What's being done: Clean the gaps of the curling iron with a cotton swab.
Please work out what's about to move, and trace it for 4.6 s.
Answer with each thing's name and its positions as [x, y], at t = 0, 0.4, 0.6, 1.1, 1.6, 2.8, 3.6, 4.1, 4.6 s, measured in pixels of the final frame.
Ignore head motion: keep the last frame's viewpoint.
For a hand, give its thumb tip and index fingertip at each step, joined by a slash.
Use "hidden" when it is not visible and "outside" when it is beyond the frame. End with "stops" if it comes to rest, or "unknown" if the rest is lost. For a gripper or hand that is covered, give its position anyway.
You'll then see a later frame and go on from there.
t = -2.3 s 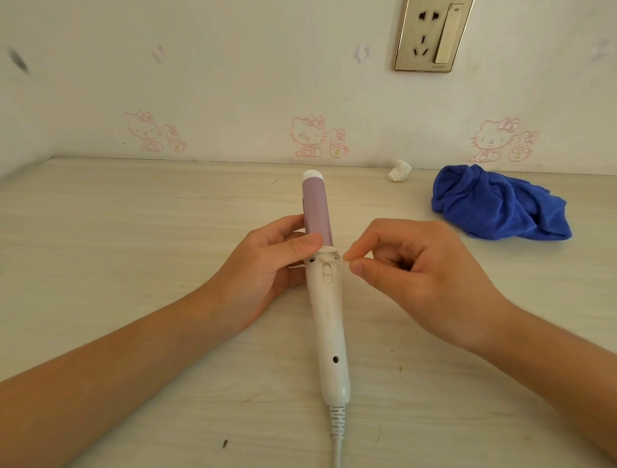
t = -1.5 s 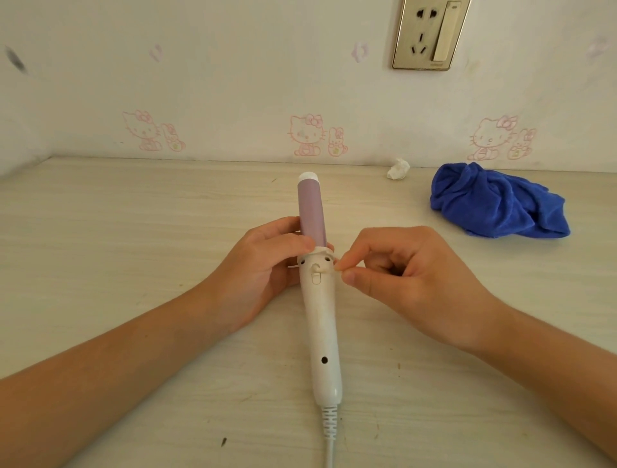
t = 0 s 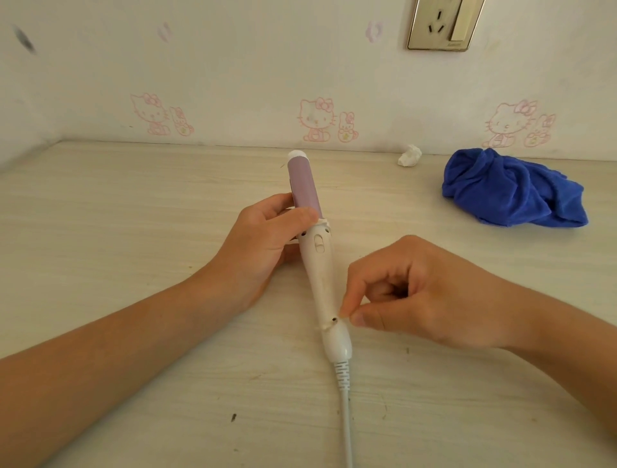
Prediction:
white and purple curling iron: [318, 257] [315, 257] [315, 257] [320, 265] [315, 272] [321, 271] [321, 270] [317, 256] [304, 249]
cotton swab: [336, 322] [332, 290] [328, 286] [331, 287] [326, 277] [339, 253] [333, 251] [339, 322] [333, 315]
left hand: [313, 214]/[323, 216] [308, 221]/[319, 217] [304, 220]/[321, 212] [306, 223]/[328, 213] [317, 227]/[330, 217] [319, 226]/[336, 219] [313, 226]/[333, 217] [305, 219]/[320, 210] [289, 215]/[306, 207]
right hand: [352, 313]/[353, 321] [348, 292]/[351, 298] [346, 289]/[347, 295] [345, 285]/[345, 290] [349, 276]/[347, 284] [355, 261]/[356, 269] [353, 254]/[351, 262] [355, 318]/[358, 325] [348, 312]/[352, 316]

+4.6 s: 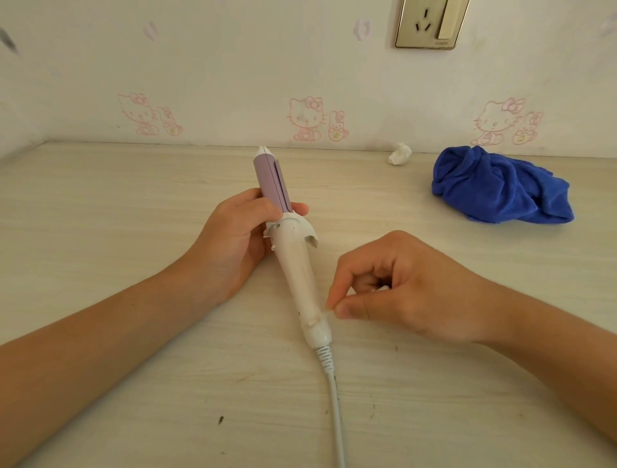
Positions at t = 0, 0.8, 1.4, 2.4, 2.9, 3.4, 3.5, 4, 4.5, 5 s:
white and purple curling iron: [293, 249] [293, 249] [305, 265] [304, 268] [301, 270] [300, 264] stops
cotton swab: [321, 315] [319, 305] [316, 273] [315, 288] [318, 265] [316, 259] [312, 293] [311, 303] [312, 304] [314, 310]
left hand: [277, 215]/[295, 206] [279, 217]/[297, 206] [297, 224]/[315, 214] [301, 224]/[316, 216] [304, 224]/[316, 213] [293, 224]/[312, 210] [293, 224]/[311, 212] [292, 222]/[309, 211] [289, 225]/[311, 210] [287, 226]/[311, 212]
right hand: [336, 311]/[340, 316] [338, 306]/[341, 311] [334, 270]/[334, 277] [333, 280]/[333, 288] [334, 265]/[335, 274] [334, 262]/[335, 272] [327, 285]/[330, 295] [327, 293]/[330, 301] [328, 293]/[327, 298] [332, 299]/[332, 306]

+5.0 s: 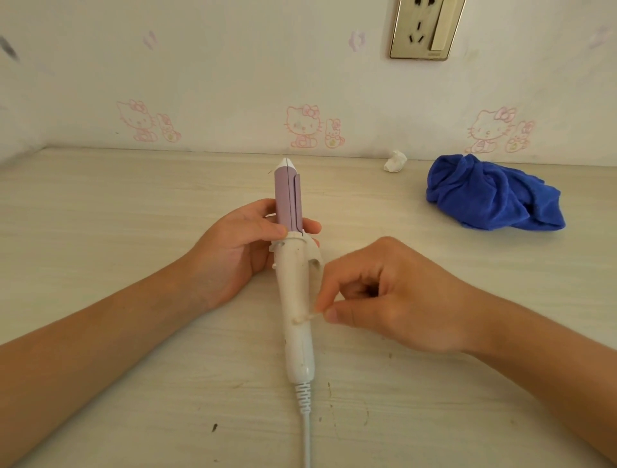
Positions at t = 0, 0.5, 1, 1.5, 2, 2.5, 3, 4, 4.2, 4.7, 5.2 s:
white and purple curling iron: [292, 270] [284, 275] [291, 270] [296, 278] [296, 278] [298, 278] [301, 273] [298, 275] [299, 276] [300, 274] [304, 266]
cotton swab: [308, 317] [314, 278] [304, 253] [308, 258] [306, 267] [311, 256] [314, 250] [307, 283] [310, 275] [313, 268] [315, 261]
left hand: [283, 233]/[307, 219] [282, 238]/[308, 216] [287, 230]/[311, 206] [293, 236]/[322, 218] [291, 240]/[319, 220] [288, 240]/[319, 221] [291, 238]/[323, 220] [289, 240]/[321, 222] [289, 241]/[321, 222] [288, 241]/[320, 222] [292, 234]/[321, 205]
right hand: [327, 306]/[326, 313] [328, 270]/[326, 278] [325, 253]/[322, 261] [326, 258]/[322, 264] [322, 265]/[321, 270] [326, 257]/[323, 266] [329, 253]/[326, 260] [326, 272]/[321, 278] [329, 267]/[325, 275] [331, 262]/[326, 269] [330, 258]/[326, 264]

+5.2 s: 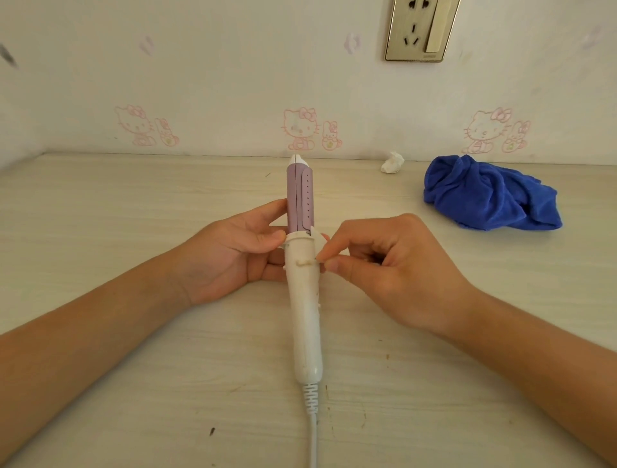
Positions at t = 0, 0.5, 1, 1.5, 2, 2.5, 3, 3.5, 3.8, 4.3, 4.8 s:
white and purple curling iron: [302, 268] [298, 287] [301, 282] [300, 276] [300, 273] [295, 267] [289, 260] [289, 257] [291, 264] stops
cotton swab: [311, 263] [301, 282] [304, 288] [305, 288] [308, 276] [307, 297] [304, 315] [305, 308] [303, 322] [305, 344] [310, 313]
left hand: [289, 237]/[318, 207] [311, 235]/[320, 230] [312, 232]/[315, 225] [309, 227]/[310, 220] [303, 226]/[309, 219] [297, 219]/[303, 214] [287, 217]/[296, 214] [284, 215]/[298, 204] [282, 222]/[305, 208] stops
right hand: [326, 261]/[323, 267] [320, 272]/[314, 281] [322, 275]/[317, 282] [322, 278]/[318, 285] [325, 275]/[324, 286] [321, 295]/[323, 304] [322, 315]/[322, 324] [322, 307]/[325, 316] [322, 313]/[322, 322] [319, 329]/[320, 339] [325, 307]/[329, 313]

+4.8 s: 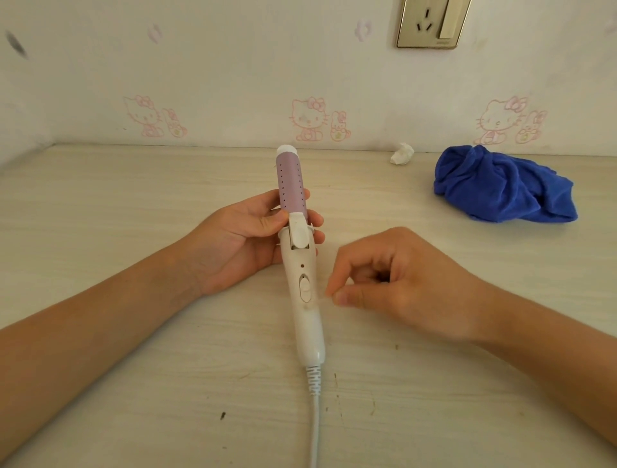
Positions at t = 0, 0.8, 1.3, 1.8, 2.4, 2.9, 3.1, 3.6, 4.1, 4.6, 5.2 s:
white and purple curling iron: [300, 256] [306, 270] [306, 277] [303, 287] [288, 295] [291, 293] [293, 286] [295, 287] [298, 282] [304, 285] [304, 283]
cotton swab: [319, 302] [332, 251] [323, 232] [325, 238] [328, 270] [330, 256] [325, 260] [319, 247] [332, 229] [362, 203] [343, 221]
left hand: [292, 216]/[314, 200] [300, 223]/[324, 210] [304, 227]/[328, 213] [306, 235]/[332, 222] [316, 242]/[339, 224] [320, 247]/[341, 228] [305, 235]/[330, 224] [306, 234]/[334, 222] [329, 259]/[344, 212] [330, 260]/[352, 230] [341, 261]/[352, 218]
right hand: [334, 296]/[338, 302] [345, 249]/[346, 256] [334, 241]/[330, 248] [342, 243]/[335, 249] [345, 265]/[338, 273] [344, 256]/[342, 265] [339, 258]/[335, 264] [337, 247]/[332, 255] [350, 232]/[344, 238] [377, 207]/[376, 216] [359, 223]/[355, 228]

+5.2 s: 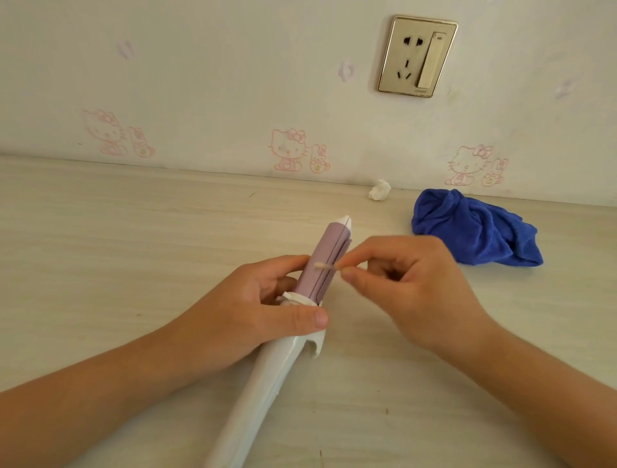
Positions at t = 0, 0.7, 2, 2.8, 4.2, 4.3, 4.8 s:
white and purple curling iron: [285, 340] [285, 347] [276, 343] [280, 332] [286, 310] [293, 305] [279, 303]
cotton swab: [328, 266] [351, 246] [310, 292] [310, 281] [337, 241] [345, 233] [315, 265]
left hand: [328, 316]/[338, 264] [332, 320]/[342, 272] [325, 320]/[336, 262] [308, 305]/[331, 250] [300, 272]/[332, 283] [302, 271]/[332, 277] [288, 262]/[318, 283]
right hand: [345, 268]/[341, 275] [362, 250]/[361, 260] [330, 295]/[325, 305] [329, 286]/[324, 295] [354, 248]/[350, 254] [361, 246]/[356, 250] [335, 269]/[328, 275]

